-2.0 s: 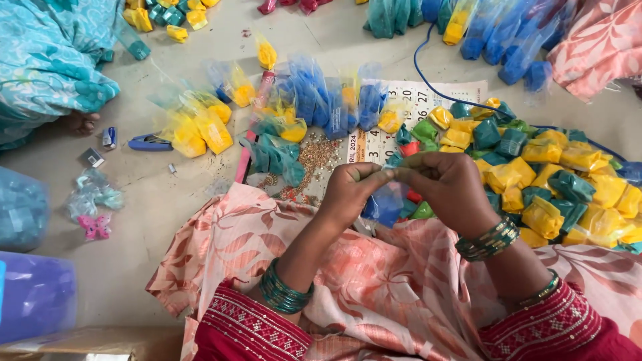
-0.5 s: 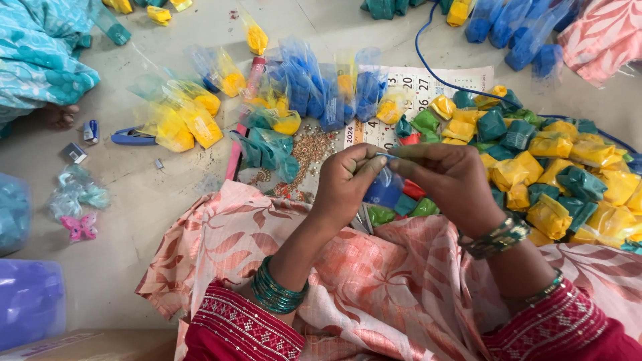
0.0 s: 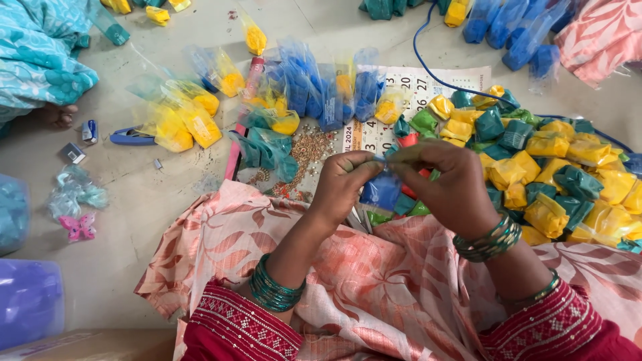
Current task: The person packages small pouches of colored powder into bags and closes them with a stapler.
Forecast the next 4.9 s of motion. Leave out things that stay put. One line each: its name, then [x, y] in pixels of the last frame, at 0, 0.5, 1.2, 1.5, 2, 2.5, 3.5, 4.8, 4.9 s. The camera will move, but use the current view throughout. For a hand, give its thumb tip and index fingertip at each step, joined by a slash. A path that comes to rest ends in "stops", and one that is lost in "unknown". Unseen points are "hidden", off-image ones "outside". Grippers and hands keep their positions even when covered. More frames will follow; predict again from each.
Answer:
blue powder pouch: [381, 189] [382, 187] [353, 177] [346, 172] [358, 176] [353, 163] [351, 147] [379, 181] [380, 179]
left hand: [377, 165]/[385, 170] [378, 161]/[386, 167] [353, 150]/[350, 154] [343, 152]/[340, 148] [329, 142]/[326, 133] [330, 144]/[330, 139] [350, 160]/[349, 131] [372, 161]/[378, 167] [368, 154]/[377, 160]
right hand: [400, 168]/[395, 157] [406, 181]/[387, 166] [365, 162]/[362, 156] [354, 160]/[355, 157] [363, 166]/[365, 163] [363, 161]/[364, 160] [362, 160]/[362, 157] [399, 174]/[392, 163] [400, 174]/[392, 165]

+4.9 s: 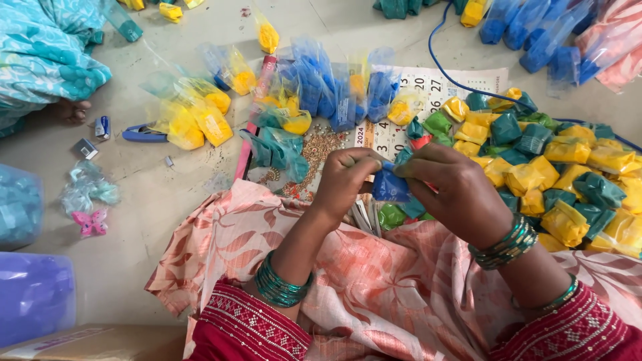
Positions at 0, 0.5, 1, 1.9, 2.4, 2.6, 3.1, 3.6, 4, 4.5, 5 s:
blue powder pouch: [389, 185] [401, 173] [397, 173] [368, 159] [338, 155] [335, 161] [341, 172] [373, 185] [364, 190] [360, 175] [366, 168]
silver and white stapler: [365, 216] [365, 216] [365, 216] [365, 216] [365, 216] [362, 216] [396, 202] [396, 211] [394, 212] [408, 203] [401, 206]
left hand: [377, 159]/[387, 165] [388, 163]/[383, 159] [393, 167]/[394, 159] [390, 153]/[388, 147] [348, 134]/[353, 133] [348, 136]/[353, 134] [361, 151]/[368, 149] [389, 184]/[389, 182] [385, 189]/[384, 188] [387, 193]/[388, 178] [389, 177]/[387, 173]
right hand: [410, 181]/[403, 171] [421, 173]/[409, 154] [405, 175]/[401, 166] [394, 173]/[389, 166] [376, 199]/[381, 195] [346, 221]/[379, 211] [396, 199]/[382, 180] [395, 223]/[380, 209] [398, 217]/[380, 211] [404, 197]/[388, 205] [400, 186]/[386, 194]

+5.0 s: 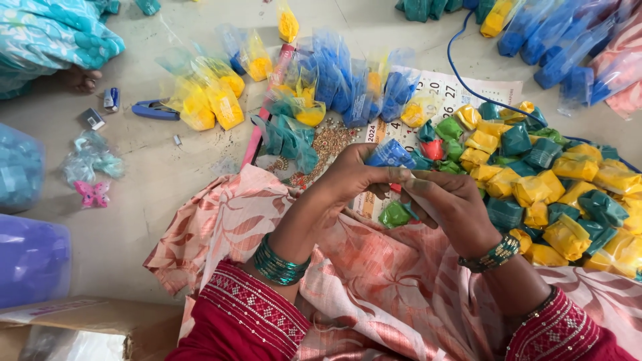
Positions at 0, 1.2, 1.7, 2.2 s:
blue powder pouch: [390, 155] [396, 159] [518, 171] [616, 181]
silver and white stapler: [413, 201] [373, 228] stops
left hand: [405, 170]/[401, 167] [383, 156]/[388, 165] [393, 170]/[392, 172] [383, 162]/[385, 164]
right hand: [415, 180]/[399, 188] [421, 164]/[416, 168] [557, 133]/[563, 145] [432, 124]/[433, 121]

